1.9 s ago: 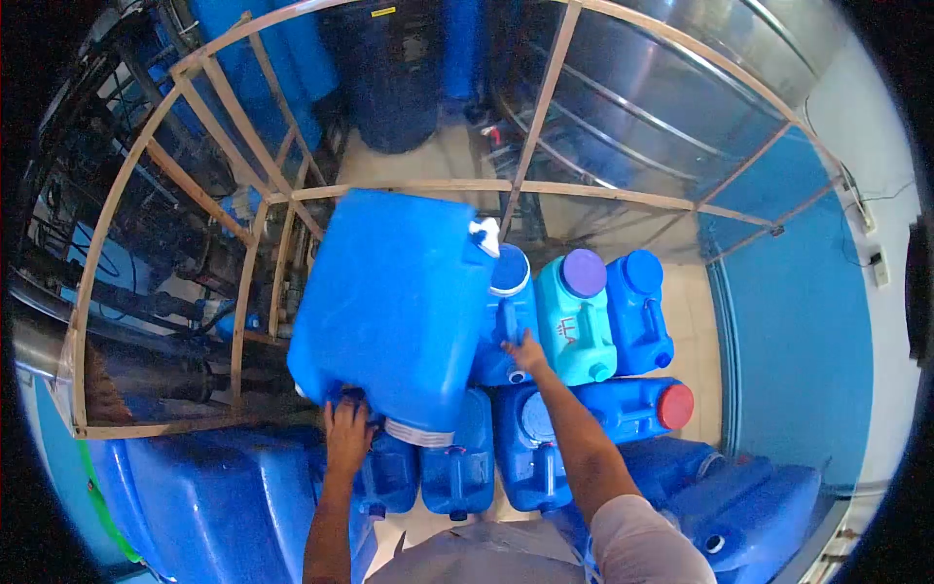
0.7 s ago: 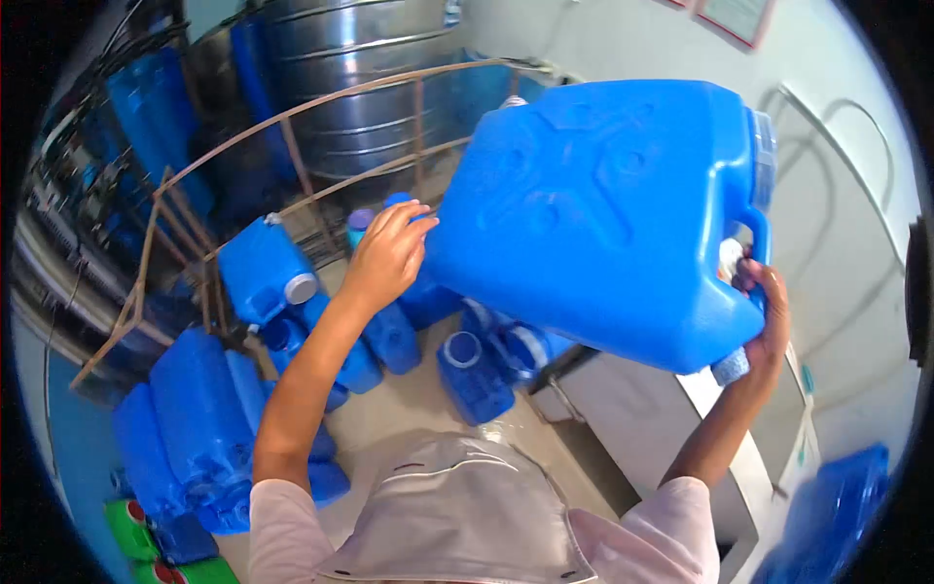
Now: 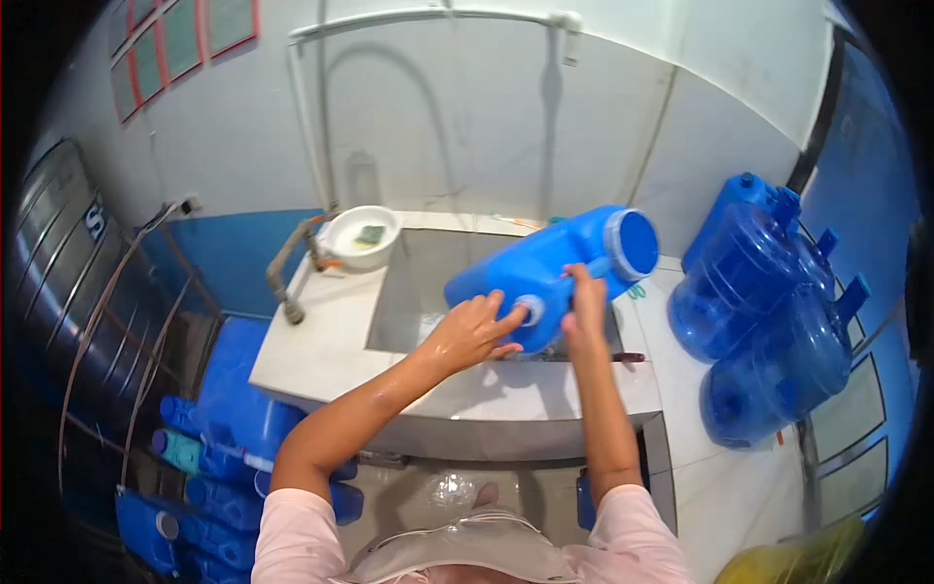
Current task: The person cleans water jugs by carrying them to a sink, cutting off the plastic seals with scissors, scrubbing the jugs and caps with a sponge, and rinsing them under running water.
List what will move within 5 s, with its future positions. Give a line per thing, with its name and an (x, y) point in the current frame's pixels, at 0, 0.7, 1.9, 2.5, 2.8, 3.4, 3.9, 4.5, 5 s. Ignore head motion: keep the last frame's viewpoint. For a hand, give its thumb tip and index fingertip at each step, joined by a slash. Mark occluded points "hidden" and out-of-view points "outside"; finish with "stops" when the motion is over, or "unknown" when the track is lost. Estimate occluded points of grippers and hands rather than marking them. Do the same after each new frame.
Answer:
blue rectangular water jug: (543, 277) (541, 335) (541, 337) (541, 337) (541, 337) (541, 337) (541, 337) (541, 337) (508, 334)
small blue cap: (528, 308) (502, 312) (460, 297) (424, 299) (406, 300) (390, 296) (401, 293) (352, 296) (356, 295)
large round blue lid: (633, 244) (605, 319) (605, 319) (605, 319) (605, 319) (605, 319) (605, 319) (605, 319) (558, 319)
teal-handled scissors: (635, 289) (635, 289) (492, 320) (442, 316) (419, 295) (402, 290) (426, 280) (528, 240) (595, 298)
left hand: (518, 347)/(524, 306) (510, 311)/(491, 308) (465, 301)/(456, 295) (431, 308)/(430, 301) (417, 310)/(416, 300) (397, 306)/(399, 297) (409, 304)/(403, 295) (356, 296)/(349, 290) (509, 283)/(511, 276)
right hand: (567, 268)/(576, 264) (563, 330)/(557, 340) (499, 312)/(493, 343) (435, 312)/(441, 331) (420, 298)/(432, 288) (403, 297)/(408, 285) (425, 286)/(427, 278) (522, 241)/(527, 238) (582, 294)/(586, 296)

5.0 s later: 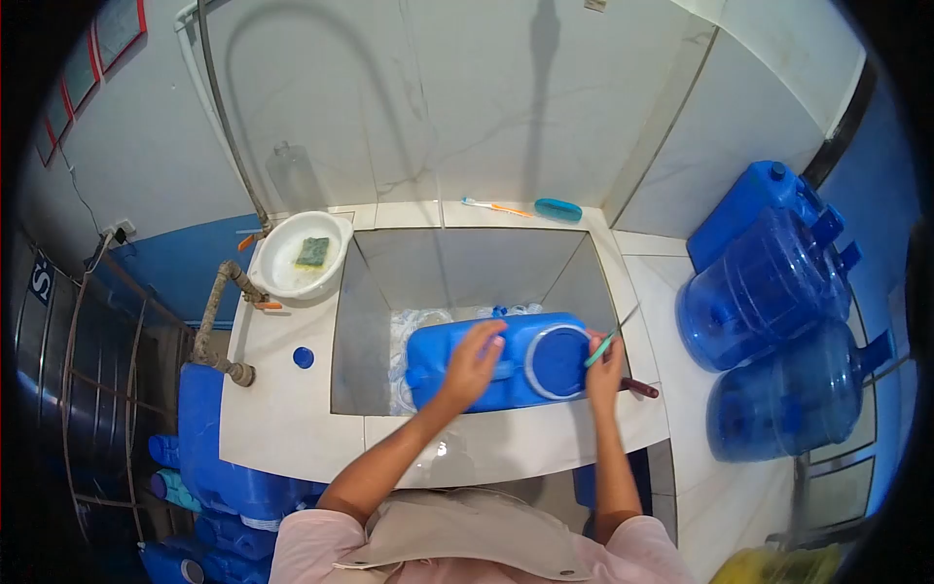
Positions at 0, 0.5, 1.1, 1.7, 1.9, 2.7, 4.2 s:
blue rectangular water jug: (496, 362) (432, 370) (433, 369) (435, 370) (433, 367) stops
large round blue lid: (560, 361) (452, 373) (457, 374) (460, 374) (455, 376) (463, 379) (360, 361)
teal-handled scissors: (609, 340) (454, 340) (536, 306) (518, 327) (472, 340) (502, 324) (349, 327)
left hand: (501, 343)/(502, 328) (441, 377)/(427, 356) (447, 387)/(422, 387) (443, 360)/(417, 338) (457, 369)/(426, 344) (449, 360)/(439, 338) (352, 342)/(350, 332)
right hand: (594, 338)/(597, 335) (444, 351)/(459, 330) (526, 316)/(504, 308) (503, 336)/(494, 323) (455, 342)/(462, 326) (496, 332)/(488, 348) (374, 322)/(378, 303)

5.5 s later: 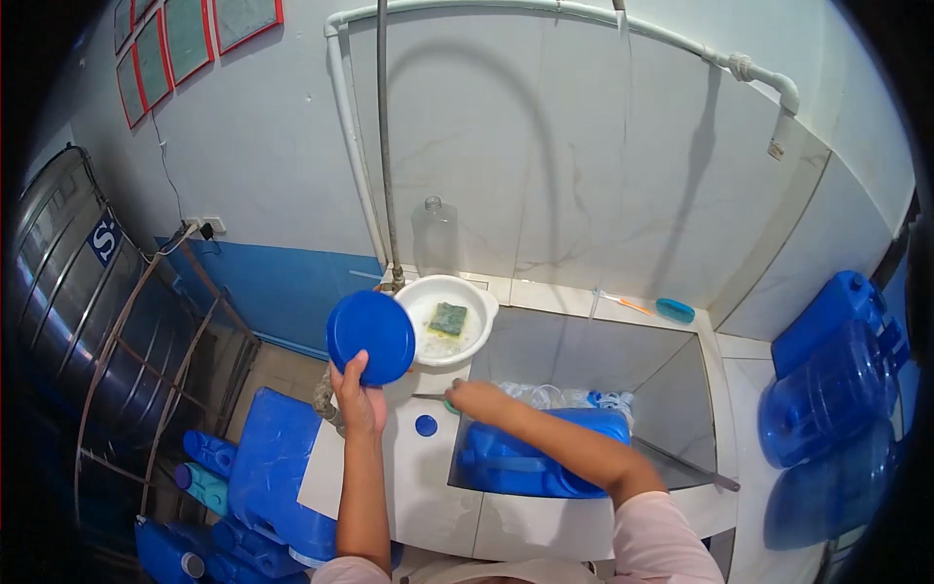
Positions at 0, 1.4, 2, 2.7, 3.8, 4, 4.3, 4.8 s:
blue rectangular water jug: (540, 453) (540, 453) (543, 453) (577, 412) (539, 416) stops
large round blue lid: (371, 337) (543, 375) (414, 419) (399, 420) stops
yellow and green sponge: (448, 320) (561, 353) (569, 438) (658, 358) (566, 463) (568, 370) (558, 422) (571, 419)
left hand: (362, 355)/(346, 330) (511, 352)/(542, 349) (369, 409)/(388, 410) (577, 412)/(564, 395) (509, 395)/(497, 415) (506, 397)/(496, 416) (508, 396)/(497, 415) (509, 399)/(496, 401)
right hand: (456, 407)/(450, 394) (556, 364)/(557, 349) (571, 451)/(571, 440) (662, 358)/(652, 349) (571, 462)/(564, 452) (567, 374)/(564, 372) (563, 419)/(558, 415) (566, 435)/(571, 410)

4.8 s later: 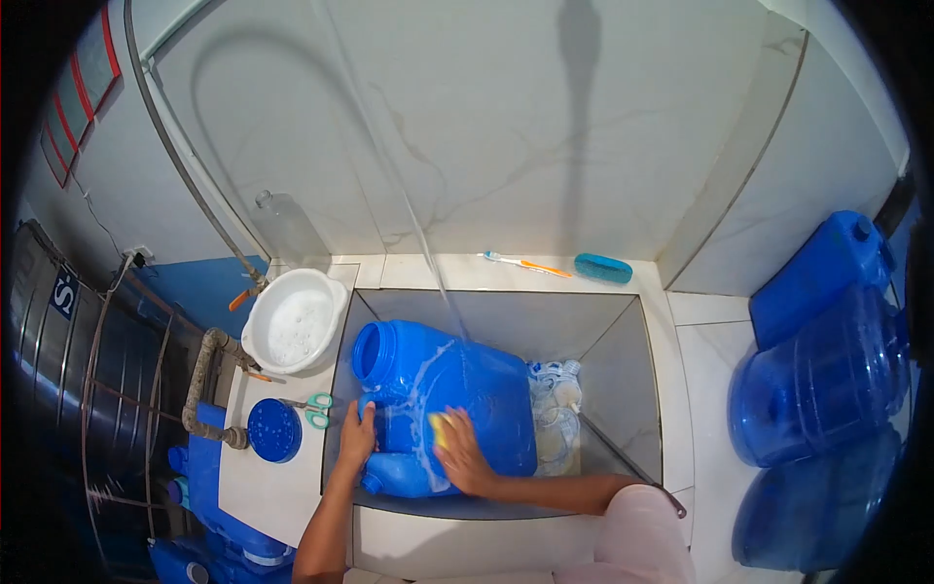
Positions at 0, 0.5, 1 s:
blue rectangular water jug: (444, 409) (458, 411) (510, 425)
yellow and green sponge: (441, 429) (445, 388) (541, 371)
left hand: (372, 405)/(367, 403) (386, 402)/(386, 412) (505, 426)/(488, 408)
right hand: (438, 447)/(443, 417) (439, 407)/(455, 375) (550, 368)/(532, 369)

